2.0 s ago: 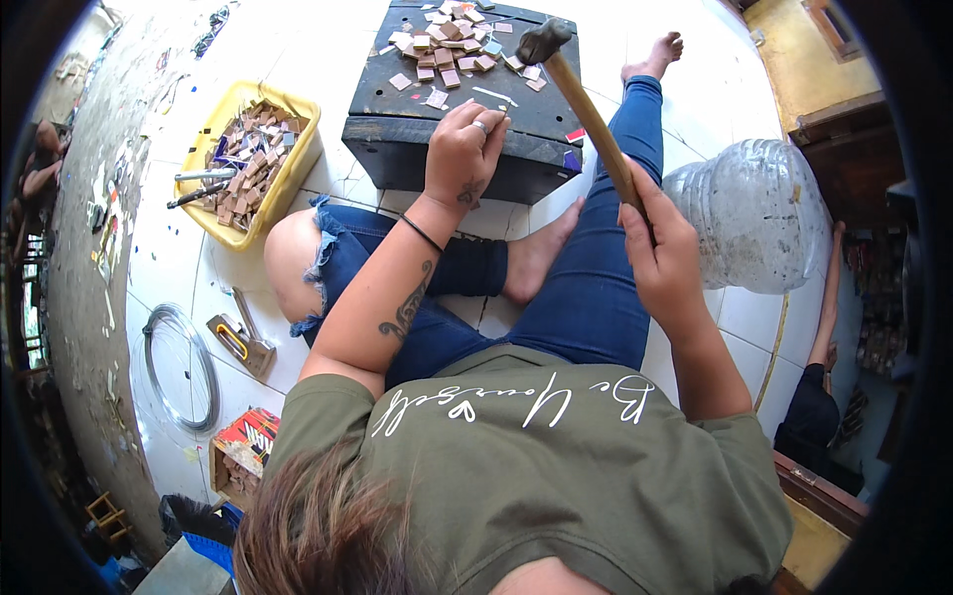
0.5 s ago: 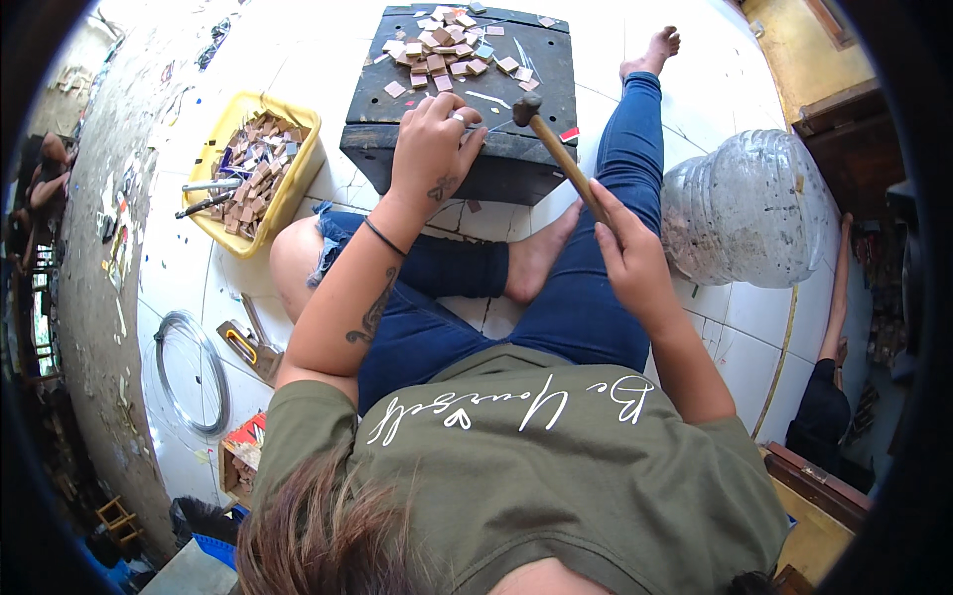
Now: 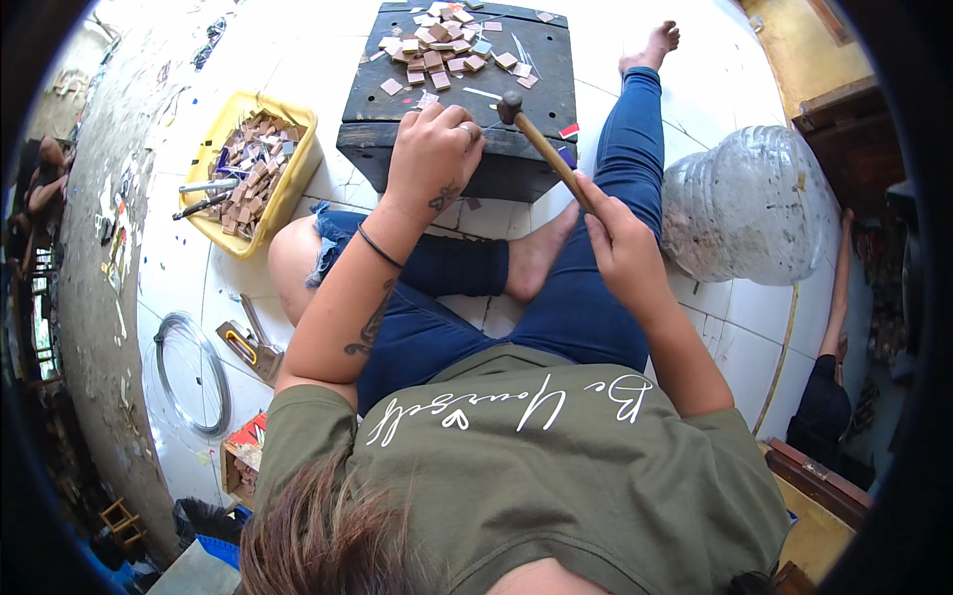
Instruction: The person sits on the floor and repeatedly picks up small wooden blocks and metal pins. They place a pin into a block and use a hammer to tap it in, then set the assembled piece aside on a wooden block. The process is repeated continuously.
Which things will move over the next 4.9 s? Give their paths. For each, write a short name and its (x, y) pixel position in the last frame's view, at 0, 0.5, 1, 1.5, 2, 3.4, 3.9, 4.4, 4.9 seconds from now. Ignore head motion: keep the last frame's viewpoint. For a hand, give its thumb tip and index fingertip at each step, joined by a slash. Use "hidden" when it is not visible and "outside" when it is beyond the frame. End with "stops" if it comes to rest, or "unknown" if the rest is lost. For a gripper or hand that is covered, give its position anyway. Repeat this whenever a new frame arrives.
wooden-handled hammer: (554, 158) (595, 131) (569, 126) (558, 137) (564, 130) (545, 70) stops
small square wooden block: hidden hidden hidden hidden hidden (396, 47) (429, 48) (480, 126) (481, 126)
thin metal pin: hidden hidden hidden hidden hidden hidden hidden (510, 103) (491, 113)
left hand: (477, 140)/(476, 137) (494, 124)/(493, 113) (499, 120)/(491, 119) (498, 123)/(491, 124) (498, 125)/(489, 129) (401, 62)/(386, 47) (430, 59)/(421, 55) (479, 132)/(472, 123) (482, 135)/(471, 127)
right hand: (593, 217)/(583, 168) (620, 208)/(621, 161) (619, 212)/(612, 152) (618, 206)/(605, 148) (614, 214)/(602, 156) (522, 38)/(518, 34) (498, 28)/(505, 32) (515, 103)/(512, 91) (493, 109)/(499, 107)

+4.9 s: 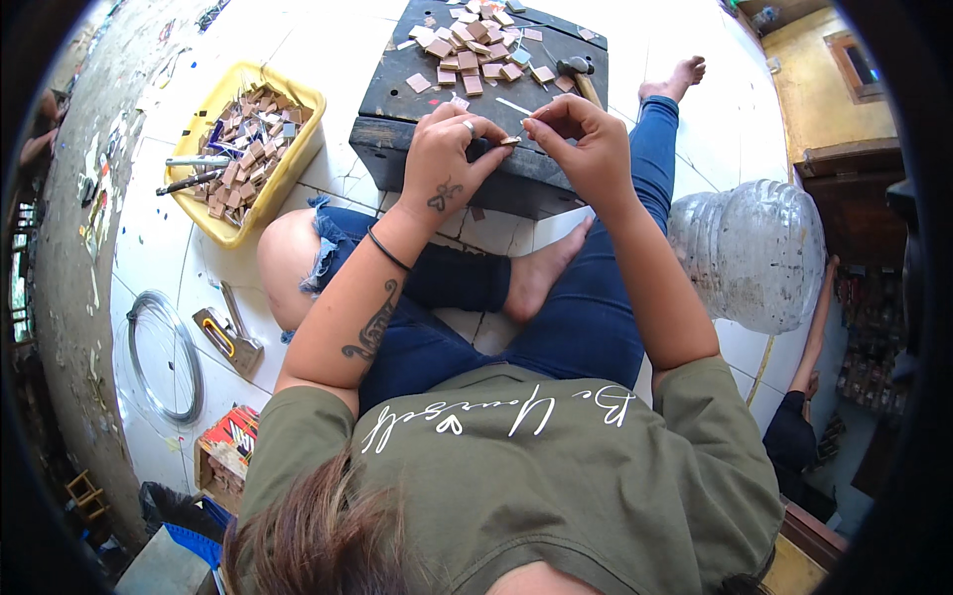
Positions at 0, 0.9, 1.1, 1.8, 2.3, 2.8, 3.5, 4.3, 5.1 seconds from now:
wooden-handled hammer: (591, 97) (591, 97) (591, 97) (591, 97) (591, 97) (617, 126) (596, 179) (567, 123) (567, 123)
thin metal pin: (523, 129) (519, 131) (519, 132) (517, 133) (517, 122) (517, 118) (516, 119) (541, 169) (553, 142)
left hand: (508, 151)/(498, 140) (509, 150)/(497, 142) (508, 150)/(496, 141) (509, 152)/(496, 141) (518, 136)/(510, 134) (513, 135)/(506, 135) (511, 137)/(503, 138) (537, 192)/(529, 189) (539, 159)/(546, 188)
right hand: (526, 126)/(532, 125) (521, 128)/(526, 124) (521, 130)/(526, 125) (521, 132)/(525, 125) (522, 130)/(527, 114) (634, 202)/(633, 168) (640, 278)/(637, 231) (549, 162)/(549, 151) (569, 127)/(559, 132)

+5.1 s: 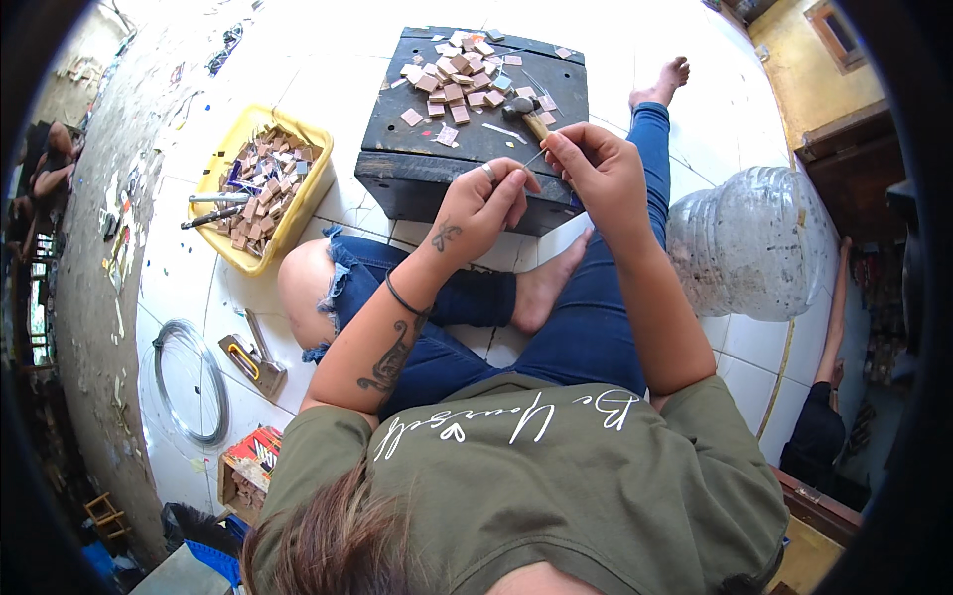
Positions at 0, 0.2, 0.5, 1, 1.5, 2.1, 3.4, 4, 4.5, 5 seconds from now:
wooden-handled hammer: (545, 140) (545, 140) (559, 158) (552, 198) (549, 196) (564, 167) (527, 135) stops
thin metal pin: (533, 158) (523, 178) (491, 175) (490, 174) (489, 173) (501, 194) (560, 179) (516, 166) stops
left hand: (522, 175)/(533, 201) (512, 198)/(521, 225) (491, 193)/(502, 220) (489, 190)/(501, 216) (489, 188)/(503, 217) (498, 215)/(509, 241) (490, 180)/(491, 167) (509, 183)/(498, 177) stops
right hand: (545, 142)/(539, 148) (544, 161)/(552, 143) (580, 211)/(590, 174) (589, 271)/(582, 219) (584, 261)/(574, 211) (572, 216)/(577, 179) (564, 175)/(561, 171) (518, 162)/(523, 156) stops

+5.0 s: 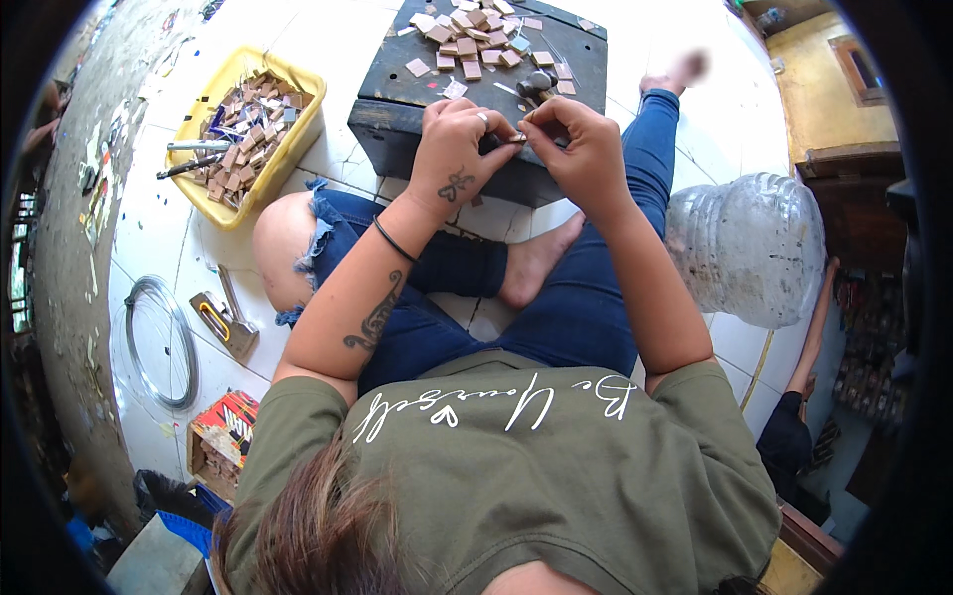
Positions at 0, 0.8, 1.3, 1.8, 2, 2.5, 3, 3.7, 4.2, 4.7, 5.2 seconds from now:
wooden-handled hammer: (549, 95) (596, 137) (617, 151) (633, 171) (646, 168) (649, 174) (629, 163) (695, 163) (695, 163) (630, 160) (652, 152)
small square wooden block: (517, 138) hidden hidden (522, 135) (520, 134) (519, 136) (503, 196) (525, 196) (528, 130) (516, 123) (514, 111)
thin metal pin: (523, 129) hidden hidden (525, 122) (524, 120) (520, 122) (525, 145) (532, 185) (537, 119) hidden hidden
left hand: (518, 150)/(509, 141) (546, 129)/(534, 130) (539, 138)/(523, 141) (521, 137)/(510, 140) (519, 142)/(508, 141) (515, 138)/(505, 138) (506, 165)/(516, 185) (517, 199)/(520, 211) (516, 138)/(522, 126) (518, 126)/(506, 130) (510, 114)/(500, 118)
right hand: (527, 128)/(533, 124) (626, 169)/(637, 138) (635, 203)/(629, 174) (654, 254)/(654, 193) (652, 253)/(653, 191) (649, 248)/(652, 188) (594, 198)/(605, 164) (542, 181)/(532, 192) (549, 123)/(555, 118) (599, 209)/(607, 175) (630, 230)/(635, 168)

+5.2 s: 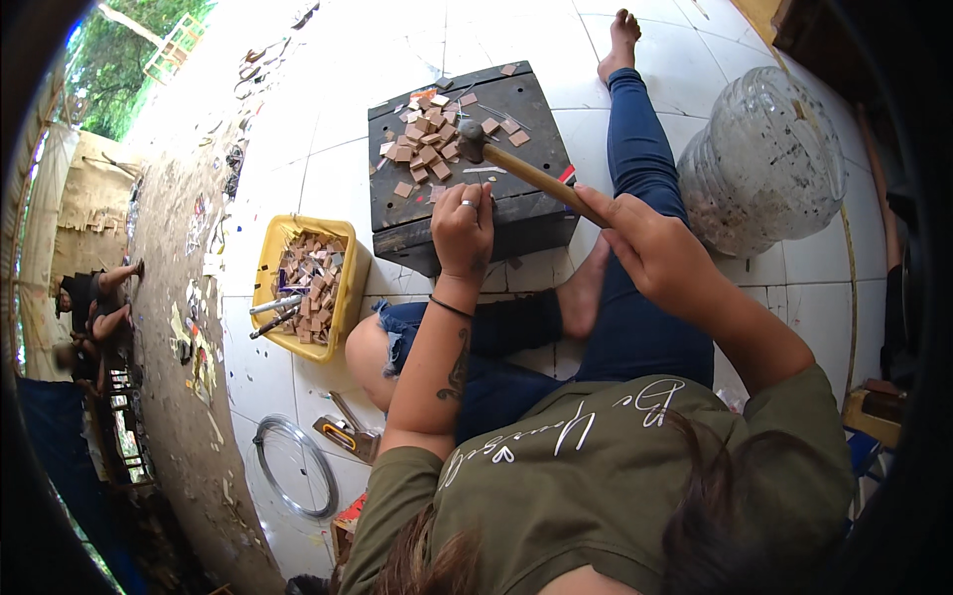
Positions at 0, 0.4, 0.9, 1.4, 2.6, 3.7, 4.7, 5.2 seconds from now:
wooden-handled hammer: (542, 181) (527, 185) (549, 178) (553, 189) (551, 187) (523, 185) (579, 204) (559, 224)
small square wooden block: (488, 183) (487, 181) (486, 184) hidden (489, 188) (488, 188) (475, 216) (468, 220)
left hand: (487, 188)/(481, 194) (486, 186)/(480, 191) (486, 189)/(480, 198) (526, 251)/(519, 251) (490, 197)/(486, 192) (487, 191)/(486, 195) (483, 219)/(478, 212) (484, 221)/(484, 220)
right hand: (611, 232)/(581, 181) (607, 239)/(568, 189) (599, 228)/(576, 184) (527, 242)/(532, 232) (537, 199)/(540, 160) (610, 239)/(577, 190) (626, 257)/(613, 219) (612, 268)/(595, 228)

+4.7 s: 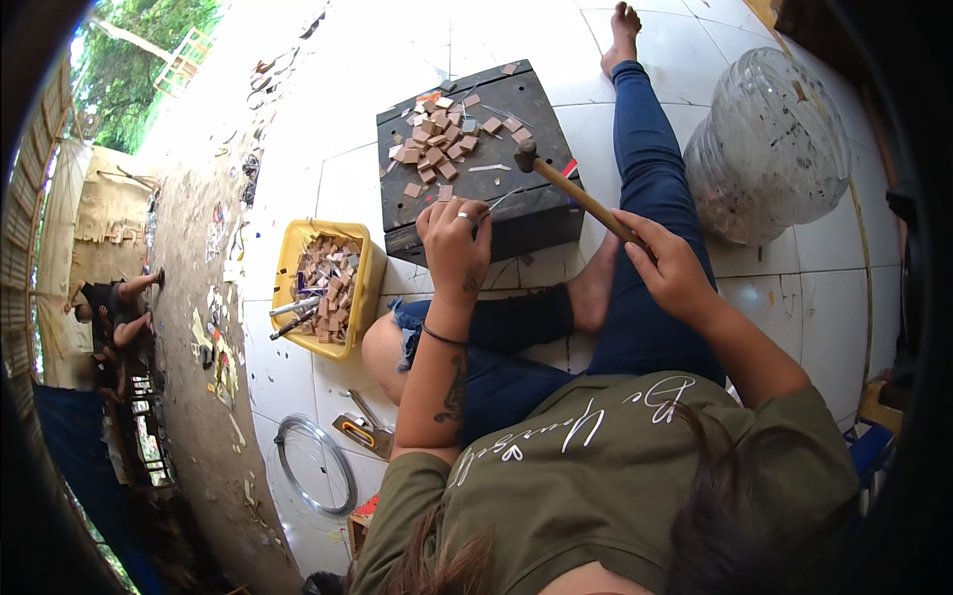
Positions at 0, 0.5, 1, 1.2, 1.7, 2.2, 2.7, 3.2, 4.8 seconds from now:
wooden-handled hammer: (581, 196) (561, 217) (569, 212) (582, 191) (568, 186) (527, 189) (533, 196) (531, 184) (555, 183)
small square wooden block: (482, 213) (476, 217) (469, 222) (466, 223) (494, 183) (492, 186) (491, 186) (494, 183) hidden
left hand: (490, 216)/(485, 209) (492, 218)/(491, 217) (488, 217)/(487, 213) (479, 212)/(470, 195) (495, 189)/(490, 194) (493, 188)/(489, 198) (491, 187)/(488, 197) (492, 187)/(489, 195) (311, 299)/(303, 297)
right hand: (631, 247)/(616, 209) (617, 259)/(598, 220) (622, 253)/(604, 214) (629, 238)/(615, 200) (623, 237)/(606, 197) (618, 246)/(585, 199) (610, 238)/(578, 190) (615, 233)/(582, 190) (556, 159)/(554, 129)

